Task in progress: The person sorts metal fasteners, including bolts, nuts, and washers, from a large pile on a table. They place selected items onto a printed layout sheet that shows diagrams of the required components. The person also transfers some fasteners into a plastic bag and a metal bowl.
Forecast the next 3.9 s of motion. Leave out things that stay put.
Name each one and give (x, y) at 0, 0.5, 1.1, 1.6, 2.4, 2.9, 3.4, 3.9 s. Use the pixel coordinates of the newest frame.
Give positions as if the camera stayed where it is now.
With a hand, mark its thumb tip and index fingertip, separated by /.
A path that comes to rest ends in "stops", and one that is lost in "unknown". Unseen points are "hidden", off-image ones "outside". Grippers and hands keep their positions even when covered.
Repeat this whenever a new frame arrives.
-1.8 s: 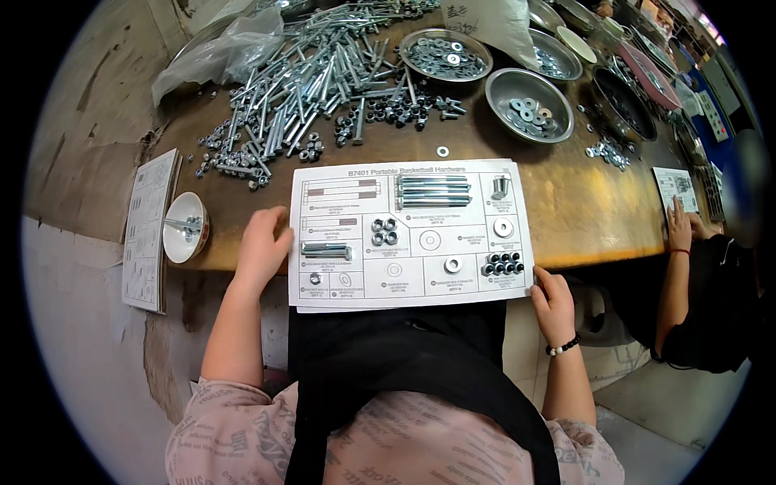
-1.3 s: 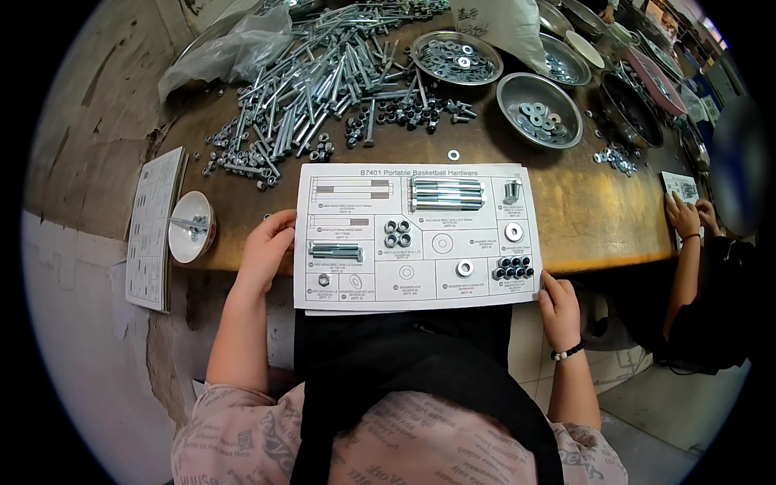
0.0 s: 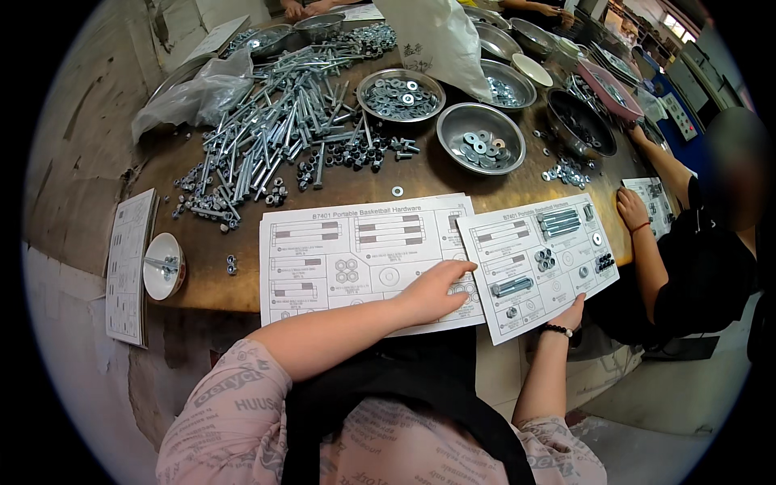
printed layout sheet with full hardware set: (542, 263) (563, 253) (560, 247) stops
short silver bolt: hidden hidden hidden (408, 157) (390, 231) (417, 251) (452, 222) (454, 221)
short silver bolt: hidden hidden hidden (408, 156) (395, 231) (458, 253) (459, 218) (459, 218)
left hand: (462, 295)/(471, 267) (359, 241)/(363, 212) (345, 252)/(343, 221) (350, 251)/(347, 222) (397, 235)/(403, 223) (416, 260)/(415, 248) (450, 232)/(449, 219) (450, 238)/(452, 214)
right hand: (583, 291)/(570, 273) (599, 283)/(587, 270) (446, 181)/(445, 165) (412, 164)/(413, 157) (405, 235)/(397, 222) (462, 249)/(456, 247) (461, 217)/(461, 210) (464, 212)/(463, 204)

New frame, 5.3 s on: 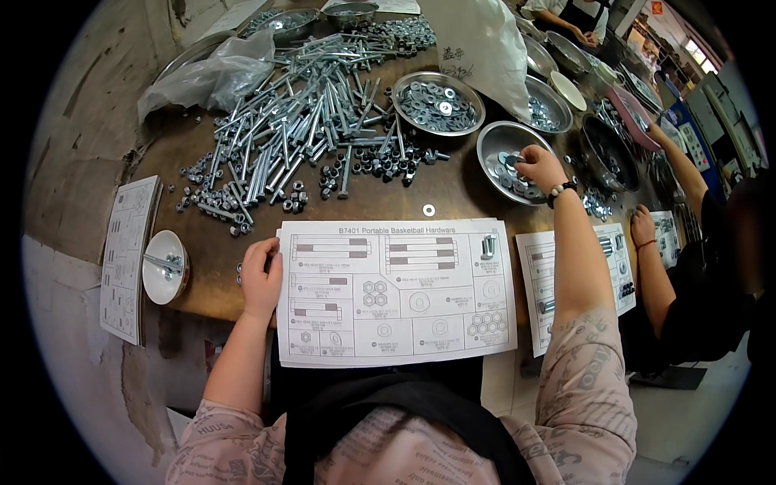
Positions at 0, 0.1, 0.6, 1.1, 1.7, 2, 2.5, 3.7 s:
large flat washer: (513, 160) (521, 165) (489, 283) (488, 282) (490, 287) stops
bunch of long silver bolts: hidden hidden hidden hidden hidden (255, 176) (269, 178) (398, 226)
right hand: (515, 168)/(517, 159) (517, 173)/(516, 163) (493, 292)/(487, 275) (488, 291)/(489, 277) (418, 280)/(421, 269) (386, 284)/(389, 276) (388, 281)/(389, 274) (399, 223)/(391, 218)

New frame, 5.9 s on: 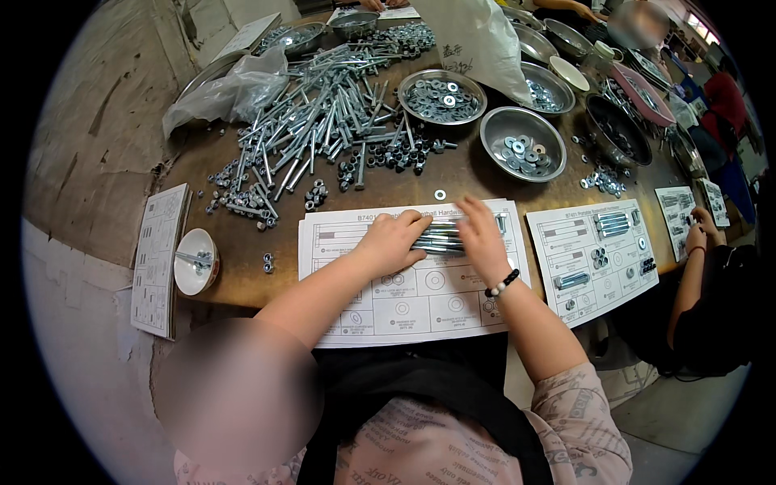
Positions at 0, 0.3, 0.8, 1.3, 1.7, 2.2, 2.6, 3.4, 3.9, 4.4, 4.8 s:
pair of silver lock nuts: hidden hidden hidden hidden hidden (272, 223) (274, 249) (352, 240) (391, 280) stops
pair of silver lock nuts: hidden hidden hidden hidden hidden (263, 249) (267, 260) (266, 256) (384, 256) (391, 266) (389, 266)
left hand: (420, 257)/(426, 220) (433, 253)/(427, 220) (434, 253)/(426, 215) (295, 264)/(281, 242) (270, 239)/(261, 220) (274, 256)/(267, 240) (281, 266)/(271, 247) (276, 260)/(270, 248) (384, 260)/(388, 247) (394, 286)/(396, 257) (385, 281)/(386, 246)
right hand: (459, 225)/(453, 206) (491, 201)/(469, 193) (487, 200)/(470, 192) (388, 212)/(382, 201) (294, 235)/(288, 223) (282, 229)/(281, 215) (286, 245)/(289, 240) (363, 250)/(362, 236) (408, 288)/(412, 267) (406, 285)/(408, 259) (421, 276)/(427, 247)

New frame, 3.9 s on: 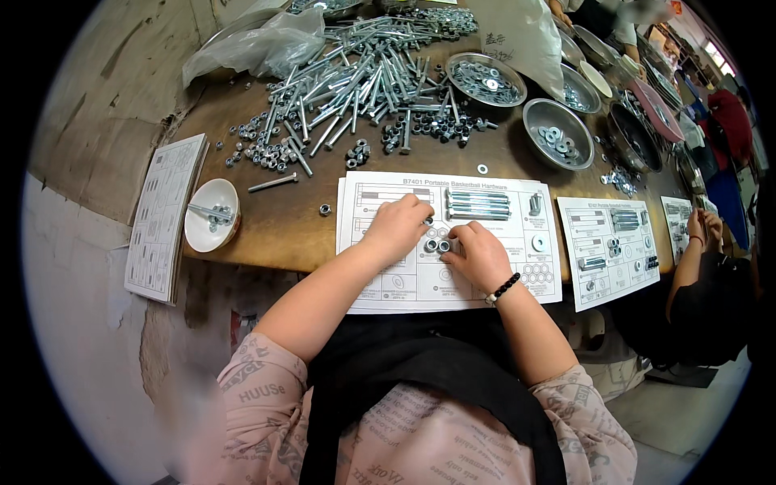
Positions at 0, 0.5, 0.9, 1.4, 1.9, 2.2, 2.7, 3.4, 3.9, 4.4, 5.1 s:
pair of black-topped nuts: hidden hidden hidden hidden hidden hidden (390, 151) (396, 158) (512, 255) (529, 277) (530, 277)
pair of black-topped nuts: hidden hidden hidden hidden hidden hidden (417, 123) (438, 148) (542, 264) (543, 277) (547, 277)
left hand: (424, 228)/(429, 214) (432, 254)/(437, 225) (426, 247)/(431, 213) (337, 218)/(333, 198) (335, 204)/(332, 183) (370, 160)/(373, 141) (393, 163)/(391, 150) (392, 165)/(392, 155) (503, 264)/(508, 251) (517, 276)/(529, 271) (421, 164)/(424, 150)
right hand: (447, 258)/(453, 236) (445, 254)/(449, 228) (461, 245)/(469, 218) (542, 224)/(548, 206) (509, 202)/(509, 182) (475, 176)/(474, 159) (422, 136)/(419, 133) (438, 154)/(435, 145) (543, 274)/(539, 261) (544, 286)/(542, 273) (518, 219)/(514, 210)

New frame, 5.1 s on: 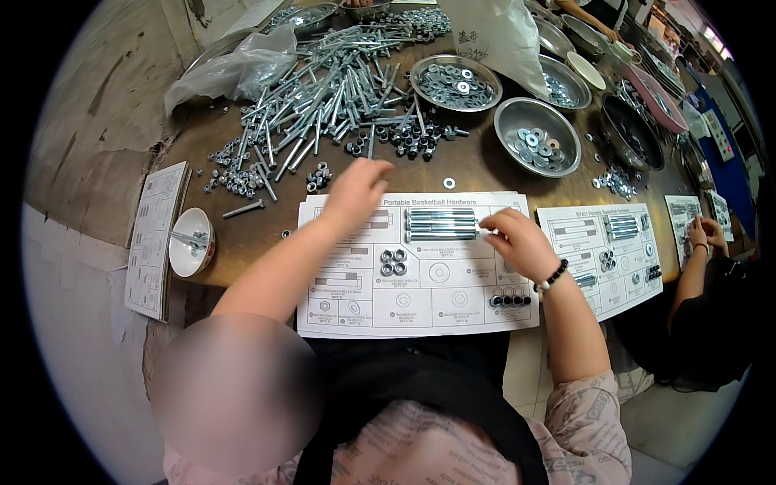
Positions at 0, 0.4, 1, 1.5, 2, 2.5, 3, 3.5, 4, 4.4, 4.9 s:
pair of black-topped nuts: hidden (361, 149) (363, 155) (422, 192) (505, 280) (502, 292) stops
pair of black-topped nuts: hidden (426, 151) (421, 166) (502, 229) (525, 283) (518, 292) stops
small silver hex nut: hidden hidden hidden hidden hidden hidden hidden hidden (208, 237) (204, 236) (322, 294)
left hand: (382, 183)/(386, 167) (366, 159)/(366, 156) (364, 165)/(363, 154) (422, 200)/(423, 186) (496, 285)/(506, 276) (482, 279)/(503, 270) (259, 233)/(256, 216) (195, 243)/(196, 226) (208, 241)/(206, 233) (202, 242)/(202, 236) (323, 304)/(323, 289)
right hand: (488, 237)/(485, 227) (429, 161)/(425, 156) (422, 175)/(423, 169) (502, 240)/(500, 226) (530, 287)/(527, 278) (541, 286)/(535, 279) (527, 271)/(524, 262) (504, 269)/(500, 260) (488, 267)/(483, 260) (482, 270)/(477, 262) (474, 276)/(470, 267)

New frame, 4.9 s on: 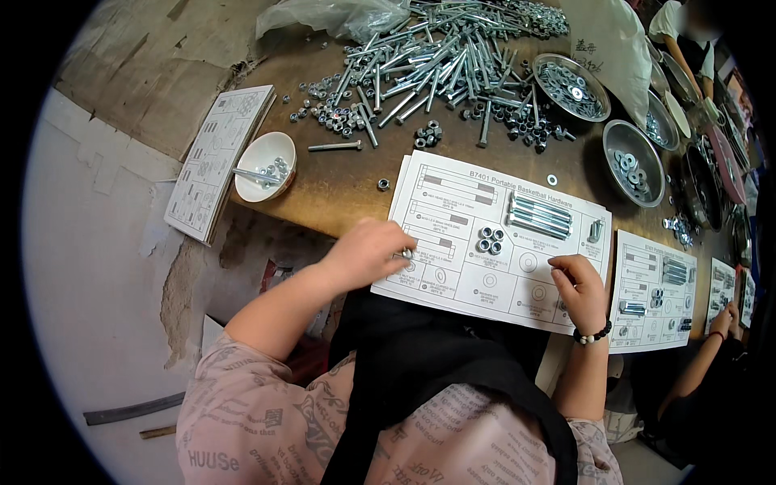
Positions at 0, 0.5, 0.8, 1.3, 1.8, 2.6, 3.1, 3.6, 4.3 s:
handful of loose silver nuts: hidden hidden (293, 102) (293, 102) (305, 89) (306, 75) (308, 42) (309, 42) (335, 41)
left hand: (404, 265)/(410, 249) (404, 255)/(409, 234) (334, 142)/(332, 132) (355, 160)/(352, 155) (316, 86)/(299, 91) (307, 76)/(289, 80) (322, 48)/(310, 43) (319, 42)/(315, 42) (342, 42)/(340, 38)
right hand: (555, 274)/(554, 264) (510, 298)/(507, 289) (507, 299)/(503, 291) (505, 299)/(504, 291) (501, 303)/(497, 299) (505, 304)/(499, 300) (514, 304)/(507, 301) (514, 300)/(507, 298) (511, 298)/(506, 297)

